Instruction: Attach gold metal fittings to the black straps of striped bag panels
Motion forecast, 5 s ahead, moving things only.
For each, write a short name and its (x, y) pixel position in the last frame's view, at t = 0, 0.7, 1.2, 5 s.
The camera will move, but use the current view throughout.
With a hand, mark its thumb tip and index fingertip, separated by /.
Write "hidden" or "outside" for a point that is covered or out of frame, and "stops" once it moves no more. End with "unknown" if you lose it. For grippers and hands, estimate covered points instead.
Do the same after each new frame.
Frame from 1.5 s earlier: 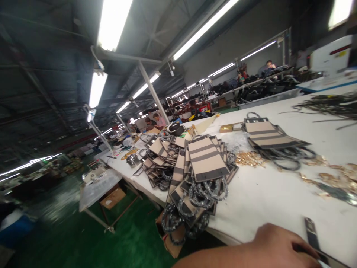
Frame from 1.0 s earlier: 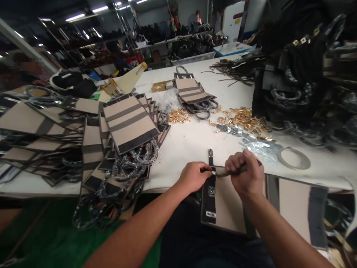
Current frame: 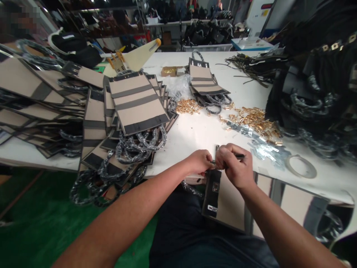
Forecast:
striped beige and black bag panel: (138, 102) (138, 102) (138, 102) (135, 110)
left hand: (215, 169)/(212, 167) (214, 167)/(210, 161) (213, 166)/(210, 161) (114, 86)/(114, 91)
right hand: (222, 148)/(226, 164) (228, 149)/(237, 164) (224, 152)/(231, 168) unknown

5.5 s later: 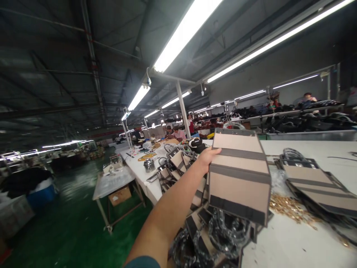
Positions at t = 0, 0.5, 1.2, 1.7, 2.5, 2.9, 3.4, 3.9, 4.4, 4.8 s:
striped beige and black bag panel: (240, 175) outside hidden outside outside outside outside outside outside outside
left hand: (223, 151)/(223, 147) outside outside outside outside outside outside outside outside outside

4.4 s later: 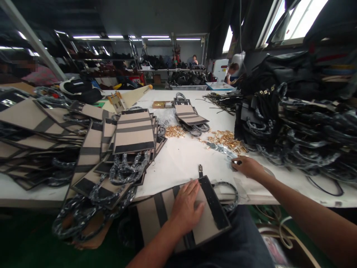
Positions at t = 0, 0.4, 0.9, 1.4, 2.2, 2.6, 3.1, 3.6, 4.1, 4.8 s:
small rectangular metal backing plate: hidden hidden (232, 159) (202, 182) (212, 177) (202, 183) stops
left hand: (201, 204)/(200, 183) (202, 205)/(201, 184) (203, 204)/(202, 184) (202, 196)/(203, 184) (202, 191)/(202, 184) (200, 190)/(202, 184) (201, 187)/(203, 183) (201, 188)/(202, 182) (202, 188)/(203, 184) (201, 185)/(203, 184)
right hand: (234, 163)/(232, 161) (237, 162)/(236, 164) (234, 160)/(233, 161) (204, 180)/(201, 179) (216, 176)/(215, 175) (209, 182)/(204, 182) stops

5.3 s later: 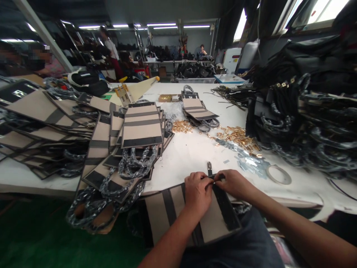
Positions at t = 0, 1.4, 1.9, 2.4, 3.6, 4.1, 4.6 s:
slim metal hand tool: hidden hidden hidden hidden hidden (246, 193) (230, 171)
small square metal backing plate: hidden (215, 142) (218, 163) (223, 198) (222, 202) (223, 199) (223, 199)
right hand: (219, 183)/(213, 184) (217, 145)/(217, 147) unknown

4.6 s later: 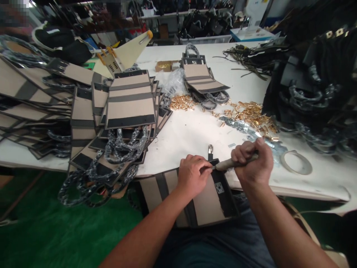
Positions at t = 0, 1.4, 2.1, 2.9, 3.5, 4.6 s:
striped beige and black bag panel: (187, 197) hidden (193, 202) (192, 202) (189, 204) (188, 198)
slim metal hand tool: (234, 162) (211, 161) (221, 164) (225, 164) (224, 171) (236, 183)
right hand: (257, 139)/(252, 154) (197, 154)/(208, 172) (226, 141)/(229, 160) (222, 149)/(224, 168) (223, 149)/(226, 168) (245, 163)/(245, 179)

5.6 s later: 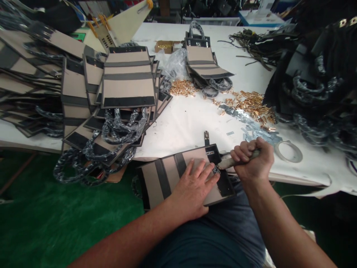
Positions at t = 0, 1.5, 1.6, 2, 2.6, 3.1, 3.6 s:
striped beige and black bag panel: (184, 179) (181, 179) (182, 177) (182, 180) (178, 202) (191, 265) hidden
slim metal hand tool: (237, 159) (234, 166) (231, 167) (224, 171) hidden hidden hidden
left hand: (209, 207)/(219, 175) (207, 209)/(217, 176) (207, 209)/(217, 176) (206, 208)/(218, 176) (165, 210)/(175, 172) unknown
right hand: (258, 138)/(254, 152) (246, 155)/(243, 171) unknown

